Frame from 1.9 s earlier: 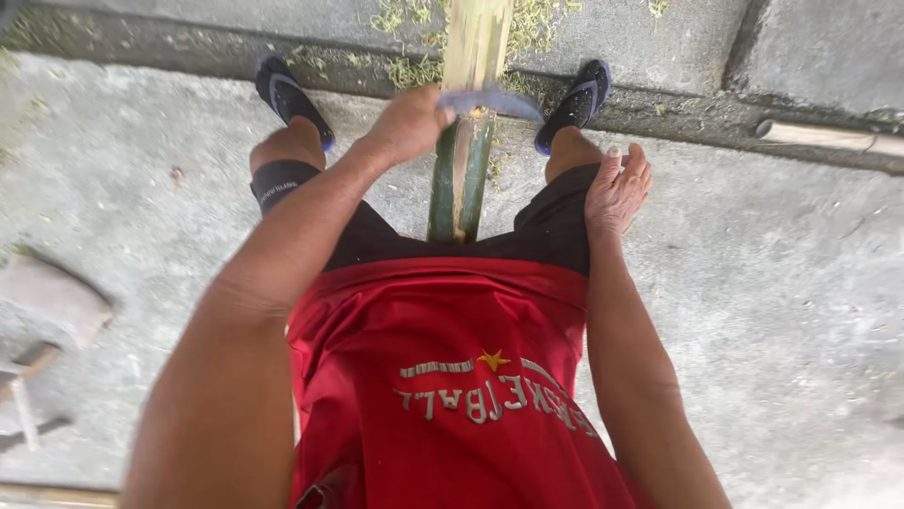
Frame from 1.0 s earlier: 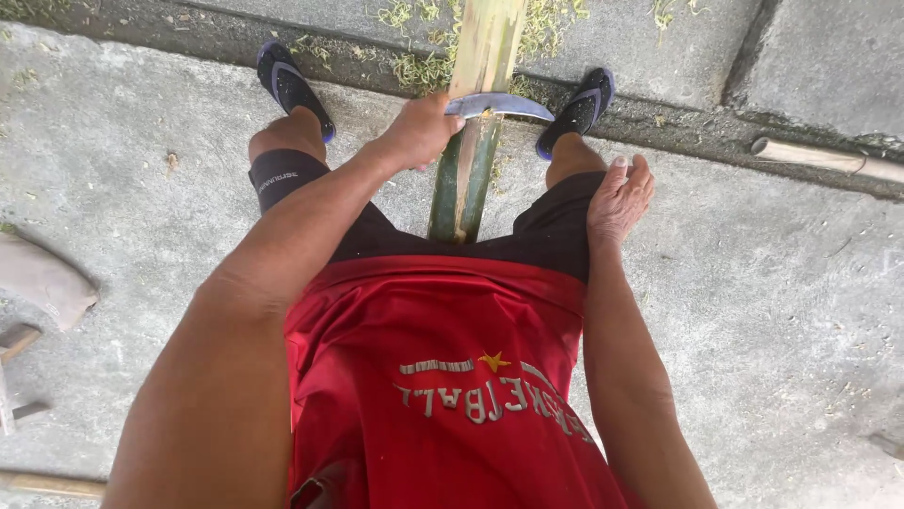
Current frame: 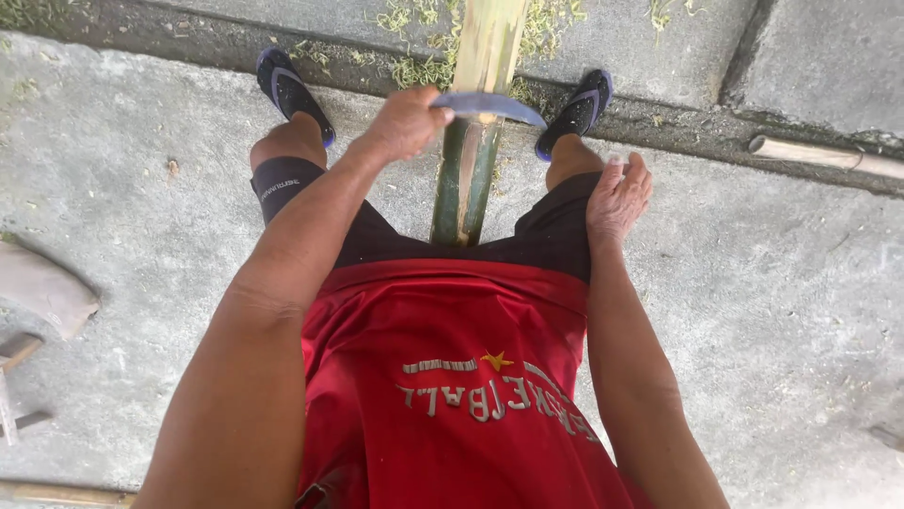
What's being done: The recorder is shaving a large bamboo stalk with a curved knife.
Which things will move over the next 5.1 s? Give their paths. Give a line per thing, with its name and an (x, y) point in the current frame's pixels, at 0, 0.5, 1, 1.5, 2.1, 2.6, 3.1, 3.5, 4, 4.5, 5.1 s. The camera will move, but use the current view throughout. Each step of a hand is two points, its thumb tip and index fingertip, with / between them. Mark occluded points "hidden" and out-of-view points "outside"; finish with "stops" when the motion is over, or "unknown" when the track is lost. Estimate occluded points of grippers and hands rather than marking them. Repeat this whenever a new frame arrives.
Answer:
curved knife: (483, 103) (478, 71) (485, 33) (468, 110) (465, 104) (470, 104) (468, 89) (472, 41) (477, 33) (473, 32) (473, 48)
left hand: (449, 113)/(447, 115) (449, 80)/(442, 98) (456, 40)/(445, 56) (444, 113)/(424, 128) (441, 114)/(426, 126) (444, 107)/(428, 121) (438, 97)/(429, 110) (440, 54)/(435, 71) (448, 45)/(439, 62) (445, 45)/(431, 65) (447, 66)/(439, 82)
right hand: (614, 158)/(634, 153) (517, 70)/(528, 73) (533, 29)/(544, 46) (518, 113)/(527, 127) (514, 97)/(525, 108) (523, 105)/(529, 126) (517, 87)/(526, 110) (518, 31)/(536, 51) (525, 41)/(539, 55) (525, 26)/(537, 38) (519, 35)/(537, 47)

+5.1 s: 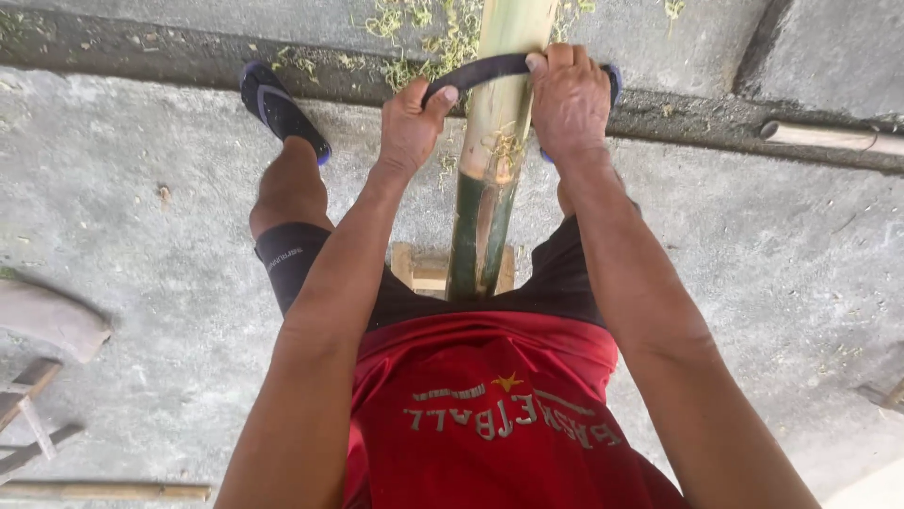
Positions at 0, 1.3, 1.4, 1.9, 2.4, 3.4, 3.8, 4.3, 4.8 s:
curved knife: (482, 69) (476, 129) (480, 105) (481, 108) (481, 118) (470, 138) (475, 93) (479, 117) (494, 155)
left hand: (454, 91)/(446, 106) (449, 141)/(428, 151) (453, 119)/(430, 130) (452, 121)/(430, 136) (450, 132)/(438, 143) (441, 148)/(431, 164) (448, 105)/(433, 126) (438, 128)/(438, 142) (447, 137)/(440, 155)
right hand: (533, 53)/(551, 63) (535, 125)/(538, 137) (535, 114)/(538, 129) (539, 104)/(543, 123) (533, 109)/(543, 125) (523, 131)/(536, 143) (533, 81)/(545, 97) (627, 180)/(654, 159) (617, 201)/(639, 187)

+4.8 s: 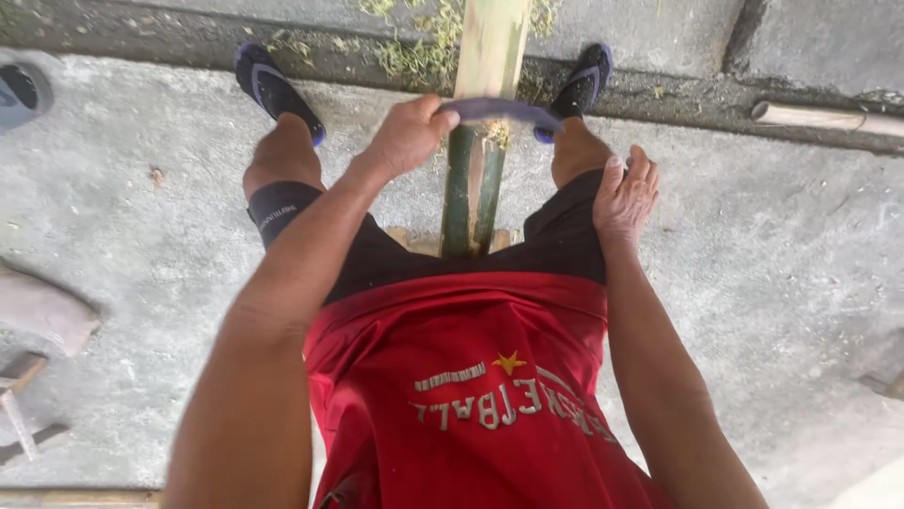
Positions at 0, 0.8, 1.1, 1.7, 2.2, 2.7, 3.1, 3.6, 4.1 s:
curved knife: (489, 107) (485, 90) (459, 47) (473, 73) (465, 46) (473, 97) (472, 52) (475, 96) (469, 59)
left hand: (441, 87)/(435, 109) (453, 109)/(445, 121) (431, 88)/(430, 104) (443, 106)/(436, 122) (427, 77)/(433, 90) (437, 70)/(424, 88) (442, 86)/(439, 100) (433, 84)/(429, 99) (436, 82)/(429, 99)

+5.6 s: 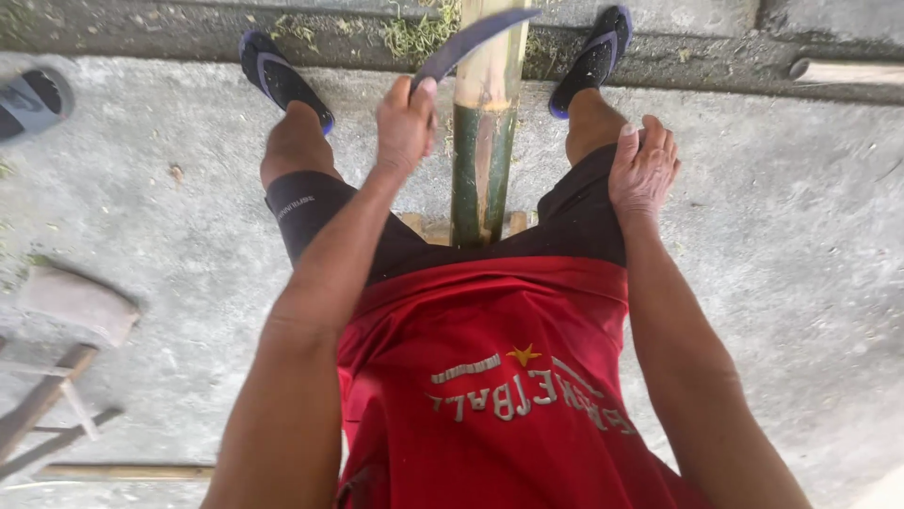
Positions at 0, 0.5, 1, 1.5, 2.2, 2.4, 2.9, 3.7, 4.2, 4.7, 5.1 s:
curved knife: (466, 40) (466, 68) (480, 90) (483, 92) (493, 135) (476, 45) (486, 96) (482, 92) (485, 72) stops
left hand: (439, 93)/(441, 105) (430, 97)/(434, 111) (432, 97)/(437, 105) (448, 111)/(445, 128) (449, 128)/(449, 142) (436, 76)/(436, 91) (462, 106)/(442, 121) (453, 94)/(430, 77) (463, 78)/(448, 96) (464, 77)/(445, 93) (456, 83)/(443, 98)
right hand: (627, 122)/(647, 114) (627, 124)/(647, 113) (628, 124)/(646, 116) (631, 126)/(648, 116) (634, 119)/(649, 113) (631, 120)/(647, 113) (539, 88)/(557, 58) (531, 82)/(544, 100) stops

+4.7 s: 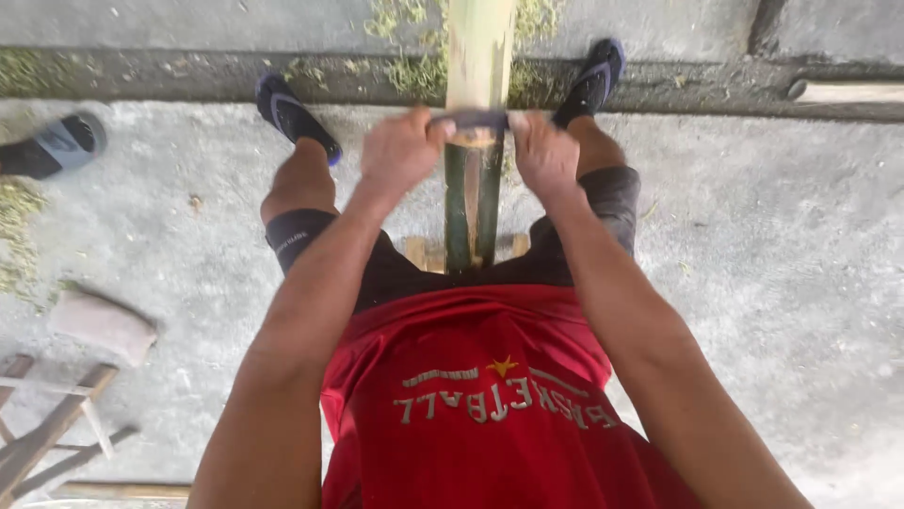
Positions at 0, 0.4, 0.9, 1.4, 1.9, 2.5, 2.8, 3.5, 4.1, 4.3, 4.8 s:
curved knife: (475, 119) (471, 123) (469, 109) (462, 121) (463, 128) (471, 88) (474, 96) (480, 121) (481, 105) (478, 131) (475, 126)
left hand: (450, 123)/(434, 136) (444, 128)/(433, 141) (441, 113)/(429, 128) (442, 128)/(431, 136) (444, 141)/(423, 145) (449, 112)/(432, 130) (452, 123)/(430, 135) (454, 119)/(437, 130) (459, 120)/(444, 134) (452, 125)/(433, 132) (448, 118)/(426, 125)
right hand: (517, 131)/(527, 132) (513, 126)/(525, 139) (514, 129)/(529, 140) (505, 109)/(531, 122) (506, 105)/(526, 122) (519, 100)/(529, 112) (522, 114)/(532, 123) (528, 109)/(540, 119) (530, 119)/(530, 118) (530, 124)/(541, 116) (523, 105)/(535, 108)

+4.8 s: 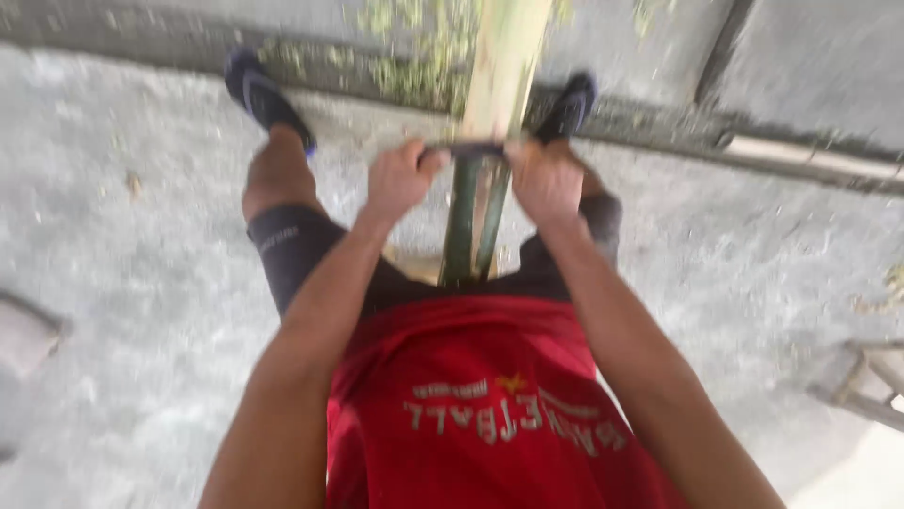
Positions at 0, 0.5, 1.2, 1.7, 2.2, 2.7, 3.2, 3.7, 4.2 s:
curved knife: (470, 148) (459, 167) (369, 142) (380, 144) (377, 143) (380, 143) (384, 145) (392, 141) (396, 140)
large bamboo stalk: (483, 156) (483, 156) (483, 156) (483, 156) (483, 156) (483, 156) (483, 156) (503, 134) (515, 139)
left hand: (446, 139)/(422, 143) (429, 180)/(413, 192) (376, 186)/(373, 190) (385, 180)/(383, 183) (382, 178)/(381, 182) (384, 178)/(381, 184) (387, 179)/(384, 185) (393, 178)/(391, 181) (398, 174)/(395, 174)
right hand: (517, 133)/(526, 137) (525, 158)/(531, 157) (453, 174)/(464, 124) (464, 185)/(485, 135) (460, 153)/(474, 101) (449, 155)/(447, 109) (470, 154)/(496, 103) (486, 180)/(518, 147) (483, 176)/(518, 153)

